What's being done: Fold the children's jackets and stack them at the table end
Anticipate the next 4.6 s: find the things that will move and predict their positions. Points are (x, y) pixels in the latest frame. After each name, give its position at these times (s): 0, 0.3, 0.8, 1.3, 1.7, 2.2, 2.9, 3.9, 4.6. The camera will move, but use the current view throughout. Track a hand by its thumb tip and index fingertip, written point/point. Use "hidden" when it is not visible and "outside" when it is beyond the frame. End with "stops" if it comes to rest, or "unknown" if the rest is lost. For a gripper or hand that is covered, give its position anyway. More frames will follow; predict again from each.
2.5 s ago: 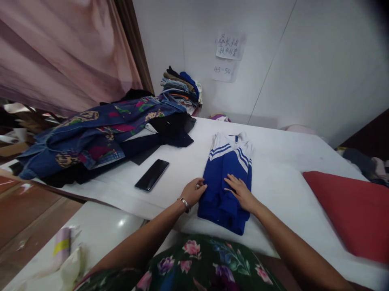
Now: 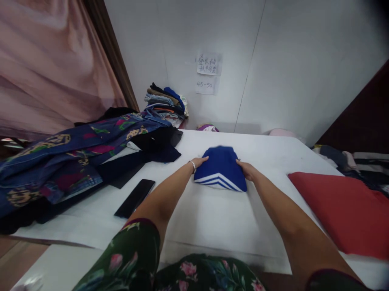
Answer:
blue and white striped children's jacket: (220, 169) (220, 170) (220, 170) (220, 177) (214, 201) (214, 199) (212, 197) (213, 198) (216, 198)
left hand: (210, 156)/(209, 162) (205, 162)/(204, 165) (204, 165)/(200, 164) (205, 172)/(201, 171) (194, 177)/(192, 179) (206, 171)/(203, 176) (206, 174)/(202, 179) (203, 175)/(201, 179) (202, 171)/(202, 175)
right hand: (235, 158)/(232, 162) (235, 166)/(240, 162) (236, 171)/(239, 162) (235, 182)/(242, 172) (243, 199)/(251, 186) (247, 193)/(250, 185) (246, 191)/(249, 183) (237, 192)/(242, 180) (234, 185)/(235, 177)

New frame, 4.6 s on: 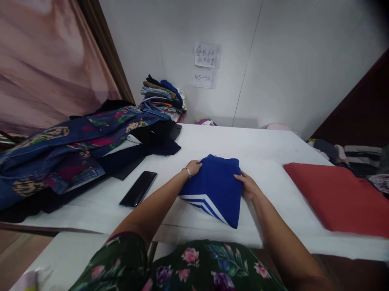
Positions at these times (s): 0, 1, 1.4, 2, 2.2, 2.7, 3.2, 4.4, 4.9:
blue and white striped children's jacket: (215, 188) (215, 187) (221, 183) (214, 177) (213, 176) (212, 179) stops
left hand: (202, 164)/(202, 167) (188, 194)/(188, 203) (199, 177)/(195, 176) (188, 168)/(179, 163) (189, 166)/(181, 158) (209, 181)/(203, 169) (201, 169)/(194, 162) (199, 171)/(192, 165) (199, 171)/(193, 165)
right hand: (233, 175)/(234, 168) (235, 175)/(232, 171) (238, 178)/(239, 172) (233, 181)/(234, 175) (244, 179)/(252, 171) (213, 170)/(215, 161) (215, 171)/(218, 161) (205, 157)/(210, 158) (217, 156)/(215, 152)

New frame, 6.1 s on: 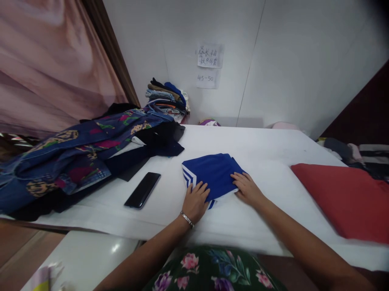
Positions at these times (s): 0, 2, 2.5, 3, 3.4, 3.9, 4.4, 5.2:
blue and white striped children's jacket: (213, 177) (213, 180) (214, 177) (214, 180) (214, 183) (220, 185) (223, 184) (221, 186)
left hand: (207, 201)/(211, 191) (187, 175)/(193, 178) (199, 179)/(198, 173) (200, 187)/(196, 178) (202, 192)/(196, 180) (199, 195)/(193, 184) (181, 197)/(175, 187) (190, 189)/(192, 191)
right hand: (238, 190)/(230, 184) (240, 198)/(238, 196) (241, 182)/(233, 185) (244, 180)/(234, 178) (233, 178)/(227, 177) unknown

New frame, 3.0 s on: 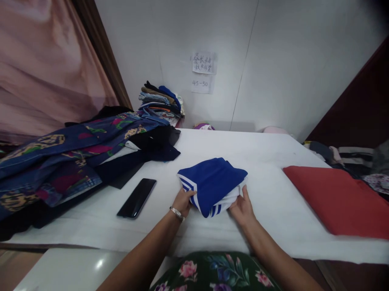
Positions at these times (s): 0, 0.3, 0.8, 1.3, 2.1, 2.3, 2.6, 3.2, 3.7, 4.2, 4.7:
blue and white striped children's jacket: (213, 184) (212, 188) (219, 190) (221, 189) (219, 191) (216, 191) (214, 192) (212, 191) (219, 193) (224, 190) (224, 191)
left hand: (199, 192)/(194, 183) (201, 198)/(194, 185) (198, 201)/(191, 190) (179, 204)/(172, 194) (188, 195)/(190, 197) (190, 189)/(194, 196) (198, 188)/(198, 185) (199, 192)/(196, 186) (172, 195)/(166, 185) (151, 204)/(138, 190) (151, 197)/(140, 185)
right hand: (242, 183)/(232, 182) (231, 182)/(225, 181) unknown

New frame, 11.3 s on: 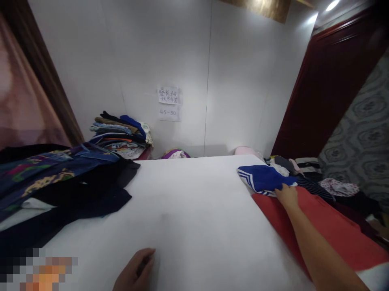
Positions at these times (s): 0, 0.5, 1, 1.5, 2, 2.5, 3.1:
blue and white striped children's jacket: (265, 179) (266, 180) (260, 184) (252, 190) hidden hidden hidden
right hand: (276, 189)/(282, 185) (277, 191)/(273, 188) unknown

